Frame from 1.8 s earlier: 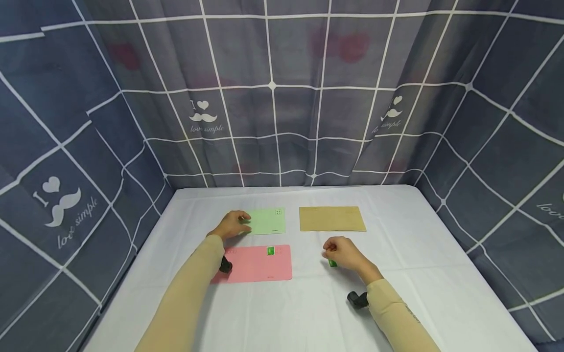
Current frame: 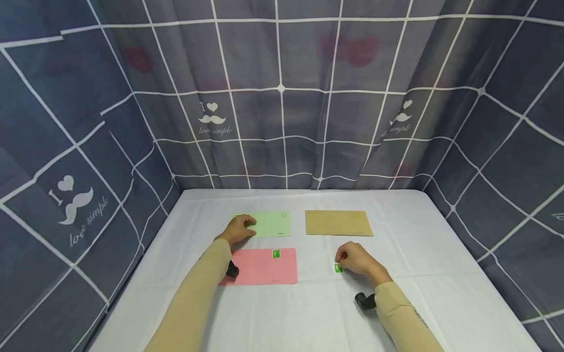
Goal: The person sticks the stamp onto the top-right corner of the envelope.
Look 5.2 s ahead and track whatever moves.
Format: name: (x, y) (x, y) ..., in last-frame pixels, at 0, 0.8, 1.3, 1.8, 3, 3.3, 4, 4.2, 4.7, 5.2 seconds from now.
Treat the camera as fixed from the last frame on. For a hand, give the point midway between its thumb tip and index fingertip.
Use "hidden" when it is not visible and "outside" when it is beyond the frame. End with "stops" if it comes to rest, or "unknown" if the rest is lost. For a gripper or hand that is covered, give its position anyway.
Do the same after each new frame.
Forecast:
green postage stamp: (338, 268) (331, 256) (319, 241) (311, 231) (290, 223) (288, 224) (285, 226) (284, 225) stops
right hand: (339, 267) (332, 255) (321, 240) (313, 231) (291, 222) (290, 223) (287, 223) (285, 223) stops

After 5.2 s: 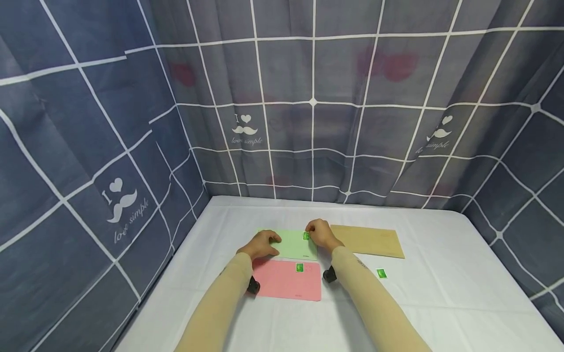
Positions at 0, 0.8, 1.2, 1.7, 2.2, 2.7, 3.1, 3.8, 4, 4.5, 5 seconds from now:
right hand: (307, 234) (305, 233) (307, 233) (307, 232) (308, 235) (301, 243) (302, 243) (305, 250) (304, 245) stops

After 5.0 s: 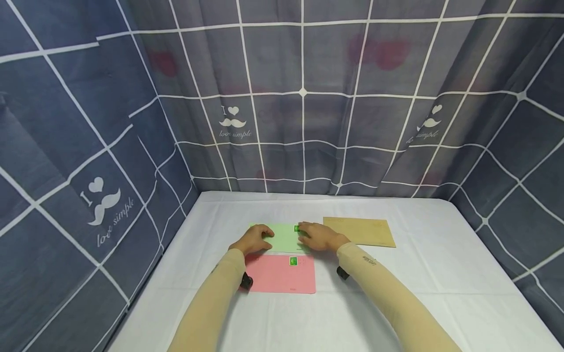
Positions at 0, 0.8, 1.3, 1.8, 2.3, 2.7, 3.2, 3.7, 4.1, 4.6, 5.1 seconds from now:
left hand: (270, 245) (271, 245) (273, 243) (282, 239) (298, 236) (311, 234) (329, 235) (336, 240) (336, 243) (334, 243) (331, 247)
right hand: (296, 235) (306, 230) (314, 227) (328, 227) (338, 227) (342, 228) (346, 229) (348, 231) (351, 233) (350, 234) (358, 240)

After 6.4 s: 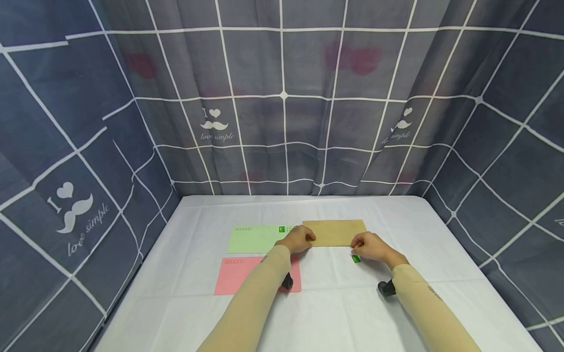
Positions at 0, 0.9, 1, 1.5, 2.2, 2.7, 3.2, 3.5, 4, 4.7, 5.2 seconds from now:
green postage stamp: (356, 259) (356, 259) (356, 259) (355, 259) (356, 256) (355, 250) (358, 245) (360, 241) (360, 235) (355, 230) (355, 228)
right hand: (352, 253) (354, 258) (355, 258) (356, 258) (356, 254) (357, 247) (359, 243) (362, 240) (363, 233) (357, 229) (357, 228)

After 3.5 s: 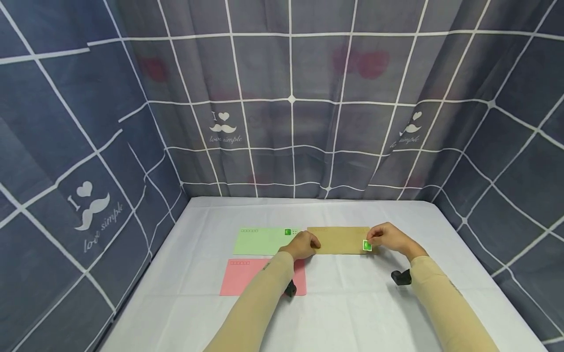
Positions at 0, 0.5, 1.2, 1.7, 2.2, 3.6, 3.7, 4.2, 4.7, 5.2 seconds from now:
green postage stamp: (367, 245) (367, 239) (362, 234) (361, 232) stops
right hand: (369, 244) (369, 237) (364, 233) (364, 232) (363, 231) (361, 231) (361, 230) (364, 229) (360, 230) (356, 239)

